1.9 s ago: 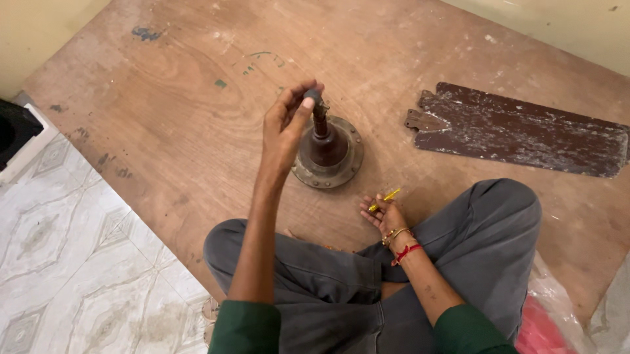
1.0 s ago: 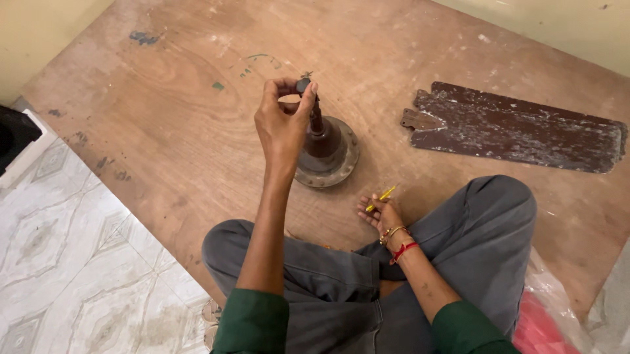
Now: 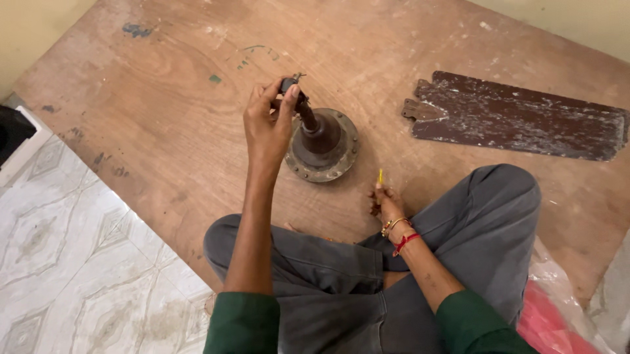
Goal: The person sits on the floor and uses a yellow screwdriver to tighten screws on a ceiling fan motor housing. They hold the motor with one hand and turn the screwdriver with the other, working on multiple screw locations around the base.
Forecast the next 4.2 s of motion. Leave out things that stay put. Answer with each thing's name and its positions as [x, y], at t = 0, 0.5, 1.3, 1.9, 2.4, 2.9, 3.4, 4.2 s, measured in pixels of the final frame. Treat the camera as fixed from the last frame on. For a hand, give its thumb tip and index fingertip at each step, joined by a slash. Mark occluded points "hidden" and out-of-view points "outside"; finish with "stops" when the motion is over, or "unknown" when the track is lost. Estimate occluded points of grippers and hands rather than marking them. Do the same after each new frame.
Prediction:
ceiling fan motor with downrod: [319, 139] [313, 142] [304, 145] stops
yellow screwdriver: [380, 183] [389, 158] [356, 147] [351, 148] [348, 143] [353, 146] [345, 150] [347, 153]
left hand: [296, 86]/[292, 75] [302, 93]/[299, 86] [302, 91]/[295, 78] [306, 94]/[299, 81] [305, 95]/[298, 82] [302, 94]/[297, 82] [301, 94]/[297, 82] [306, 105]/[301, 95]
right hand: [379, 185]/[376, 191] [386, 156]/[392, 152] [357, 147]/[358, 134] [351, 149]/[351, 140] [341, 148]/[340, 128] [349, 144]/[349, 129] [343, 150]/[338, 134] [355, 156]/[343, 144]

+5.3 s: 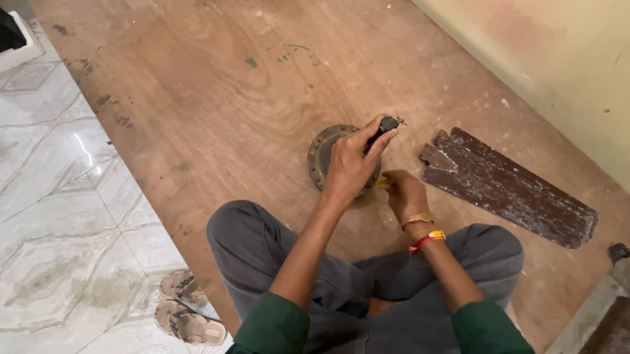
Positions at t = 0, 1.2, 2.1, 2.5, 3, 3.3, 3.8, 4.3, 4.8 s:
ceiling fan motor with downrod: [356, 155] [358, 156] [357, 156] [357, 157] [358, 158] [358, 158] [358, 157] [371, 160] [379, 160]
yellow screwdriver: [383, 183] [396, 178] [385, 174] [385, 172] [385, 175] [386, 175] [387, 197] [388, 216] [380, 230]
left hand: [390, 136]/[382, 118] [391, 128]/[384, 109] [394, 125]/[384, 106] stops
right hand: [391, 188]/[384, 175] [393, 176]/[402, 175] [390, 177]/[383, 171] [400, 183]/[383, 168] [399, 182]/[385, 174] [393, 182]/[384, 171] [398, 186]/[384, 171] [392, 216]/[394, 208] [371, 187]/[381, 185]

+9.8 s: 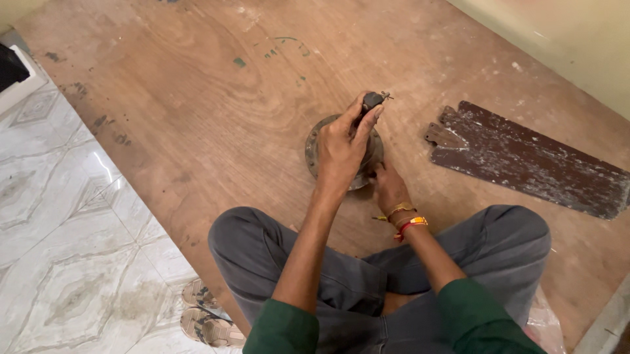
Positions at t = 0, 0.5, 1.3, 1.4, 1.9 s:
right hand: [379, 180]/[373, 164] [371, 178]/[373, 173] [375, 173]/[377, 167] [373, 178]/[378, 168] [400, 218]/[399, 206]

